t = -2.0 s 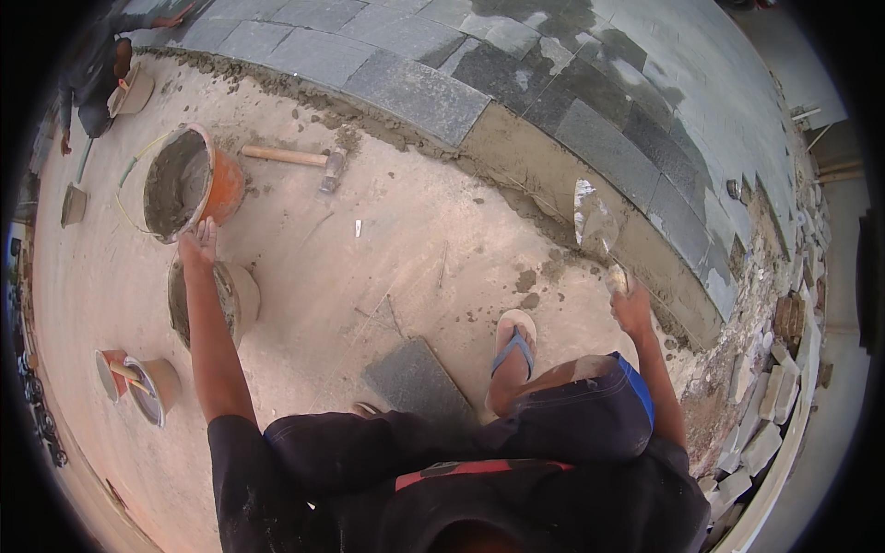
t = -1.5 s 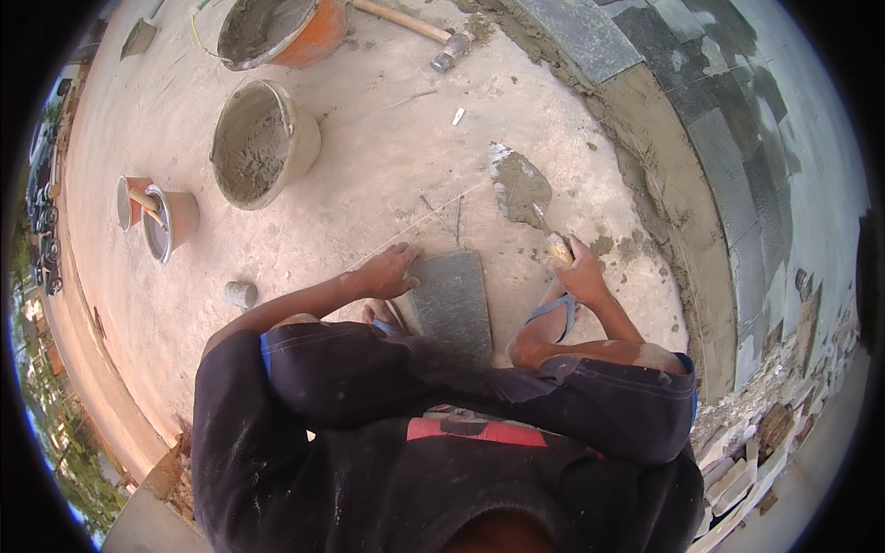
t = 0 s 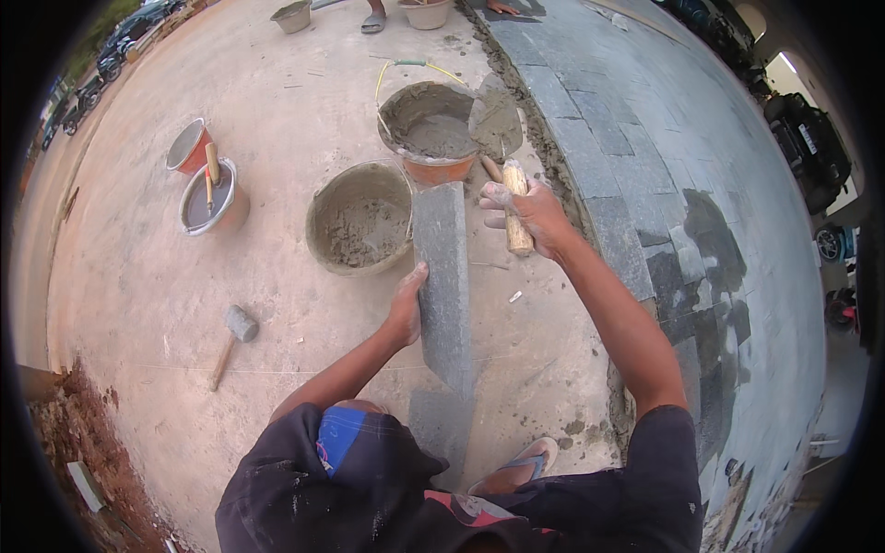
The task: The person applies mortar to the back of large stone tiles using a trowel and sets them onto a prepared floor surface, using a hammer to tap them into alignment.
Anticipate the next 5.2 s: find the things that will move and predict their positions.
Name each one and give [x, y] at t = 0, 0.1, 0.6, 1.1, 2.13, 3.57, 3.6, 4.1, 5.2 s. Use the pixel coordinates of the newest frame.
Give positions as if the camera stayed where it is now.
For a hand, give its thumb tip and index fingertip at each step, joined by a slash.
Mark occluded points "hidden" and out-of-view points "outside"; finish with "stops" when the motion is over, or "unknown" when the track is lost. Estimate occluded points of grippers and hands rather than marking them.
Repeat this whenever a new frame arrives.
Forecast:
wooden-handled trowel: [502, 142] [497, 124] [506, 146] [531, 213] [494, 239] [475, 318] [477, 327] [461, 351] [528, 233]
gray rectangular stone tile: [444, 283] [414, 272] [347, 269] [330, 275] [357, 273] hidden hidden hidden hidden
orange mortar bucket with yellow handle: [431, 130] [431, 130] [436, 132] [464, 195] stops
left hand: [423, 261]/[441, 264] [397, 257]/[422, 260] [344, 260]/[377, 258] [317, 269]/[357, 255] [354, 263]/[383, 246] unknown
right hand: [487, 187]/[498, 182] [477, 164]/[493, 162] [480, 156]/[483, 157] [528, 264]/[538, 254] [507, 240]/[511, 247] [518, 331]/[513, 341] [514, 338]/[511, 347] [510, 382]/[511, 370] [557, 277]/[566, 263]

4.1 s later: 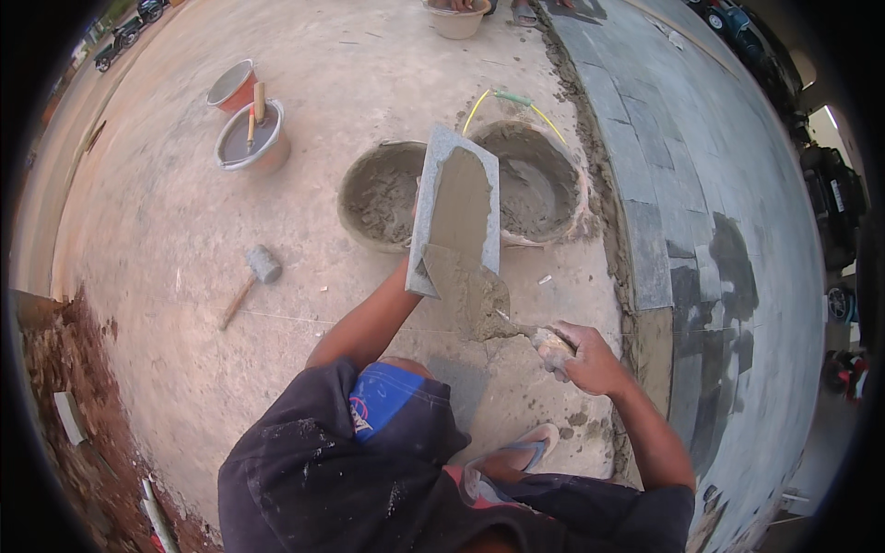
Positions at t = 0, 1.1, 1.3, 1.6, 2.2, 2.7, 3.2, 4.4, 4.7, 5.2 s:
wooden-handled trowel: [498, 318] [572, 219] [561, 239] [581, 239] [555, 262] [568, 244] [505, 331] [498, 263] [520, 208] [560, 202]
gray rectangular stone tile: hidden hidden hidden hidden hidden hidden hidden [476, 225] [485, 237] [455, 234]
right hand: [541, 354]/[541, 344] [593, 265]/[603, 254] [588, 286]/[595, 274] [599, 289]/[602, 284] [587, 302]/[583, 306] [604, 289]/[604, 296] [546, 356]/[548, 366] [533, 277]/[524, 294] [541, 238]/[534, 256] [566, 235]/[570, 243]

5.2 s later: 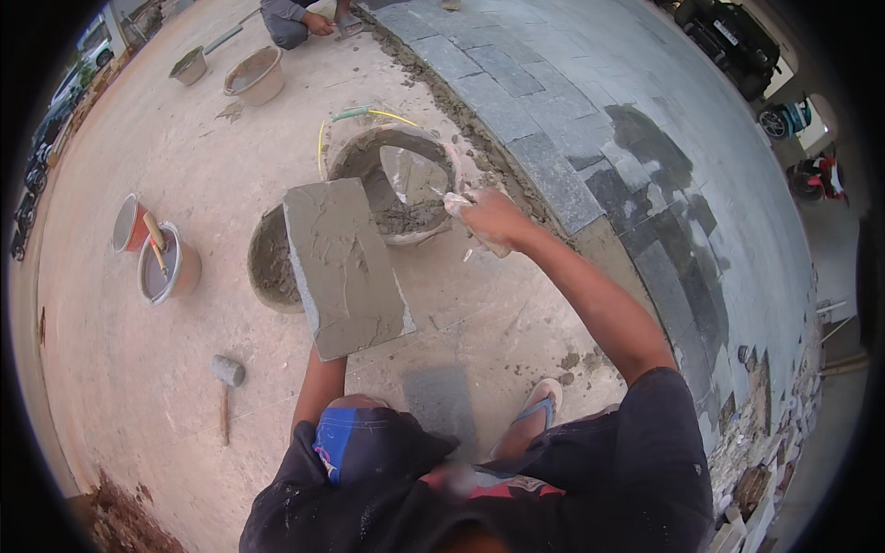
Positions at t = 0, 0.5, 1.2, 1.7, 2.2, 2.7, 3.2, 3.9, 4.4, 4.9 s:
wooden-handled trowel: [426, 184] [431, 215] stops
gray rectangular stone tile: [346, 267] [354, 198] [657, 215] [650, 288] [624, 300] [620, 296] [619, 291] stops
left hand: [293, 241]/[332, 213] [305, 171]/[355, 148] [631, 170]/[594, 191] [621, 278]/[612, 280] [597, 292]/[595, 294] [593, 289]/[589, 291] [591, 282]/[586, 285] [572, 252]/[561, 239] [573, 250]/[564, 242] [572, 254]/[566, 253]
right hand: [444, 211]/[456, 214] [410, 322]/[401, 297] [693, 289]/[712, 286] [693, 328]/[687, 330] [665, 333]/[660, 334] [661, 329]/[656, 334] [662, 322]/[656, 324] stops

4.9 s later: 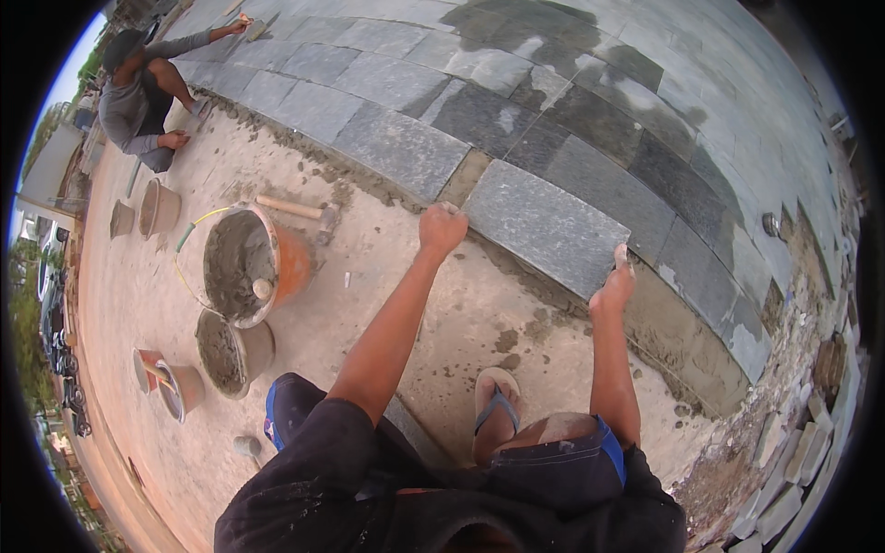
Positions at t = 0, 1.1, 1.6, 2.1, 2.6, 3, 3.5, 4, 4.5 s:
gray rectangular stone tile: [543, 227] [526, 216] stops
wooden-handled metal hammer: [304, 213] [304, 213] [304, 213] [304, 213] [304, 213] [304, 213] [304, 213] [307, 211] [323, 195]
left hand: [462, 214]/[459, 216] [437, 202]/[440, 204] [438, 205]/[439, 201] [438, 204]/[434, 201] [439, 200]/[437, 202] [435, 200]/[432, 202] [437, 198]/[432, 200] [339, 226]/[320, 217] [354, 204]/[345, 202]
right hand: [622, 245]/[615, 242] [599, 230]/[593, 229] [597, 230]/[593, 233] [590, 228]/[600, 239] [582, 236]/[617, 226] [578, 237]/[611, 232] [581, 235]/[608, 230] [584, 235]/[599, 229] [509, 239]/[529, 218]

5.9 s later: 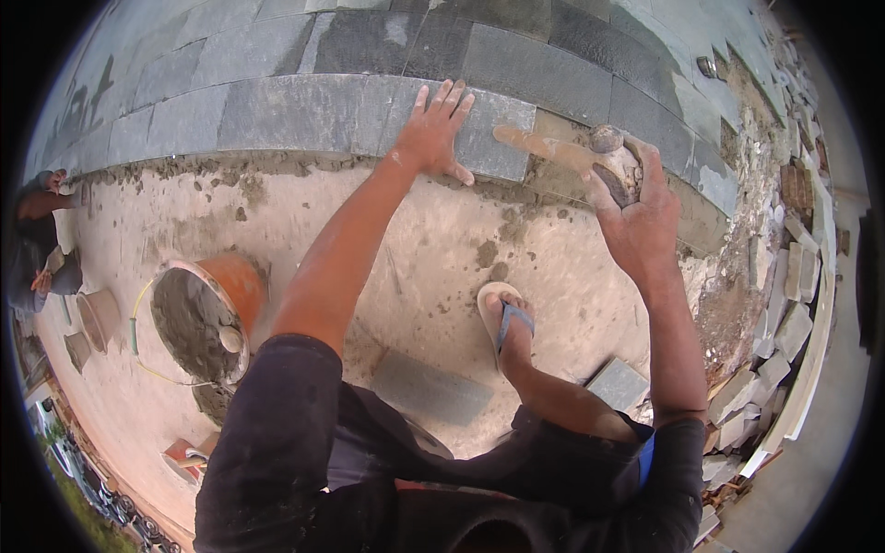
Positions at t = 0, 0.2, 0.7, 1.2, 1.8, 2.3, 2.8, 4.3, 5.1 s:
wooden-handled metal hammer: [578, 156] [588, 158] [454, 107] [372, 120] [537, 115] [576, 214] [600, 213] [604, 189] [447, 117]
right hand: [601, 178]/[632, 140] [603, 182]/[635, 142] [510, 135]/[547, 69] [431, 131]/[450, 76] [577, 162]/[629, 114] [591, 244]/[626, 211] [599, 243]/[637, 215] [609, 219]/[648, 195] [466, 141]/[494, 100]

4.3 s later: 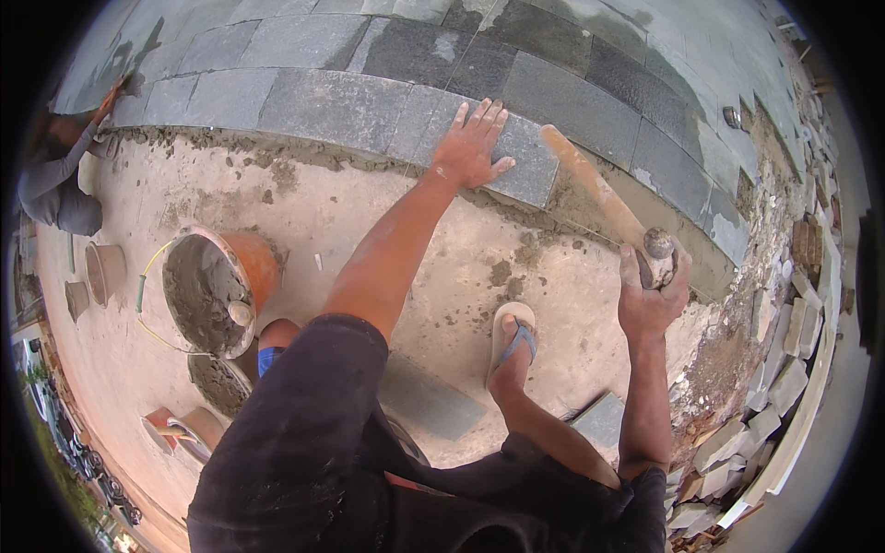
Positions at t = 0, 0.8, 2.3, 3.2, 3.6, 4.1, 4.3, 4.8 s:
wooden-handled metal hammer: [619, 216] [494, 133] [584, 160] [611, 207] [593, 196] [553, 130] [513, 117] [512, 123]
right hand: [622, 247]/[659, 228] [499, 158]/[529, 124] [586, 192]/[623, 167] [613, 238]/[642, 218] [600, 219]/[627, 198] [561, 158]/[595, 129] [525, 145]/[554, 116] [516, 156]/[542, 129]

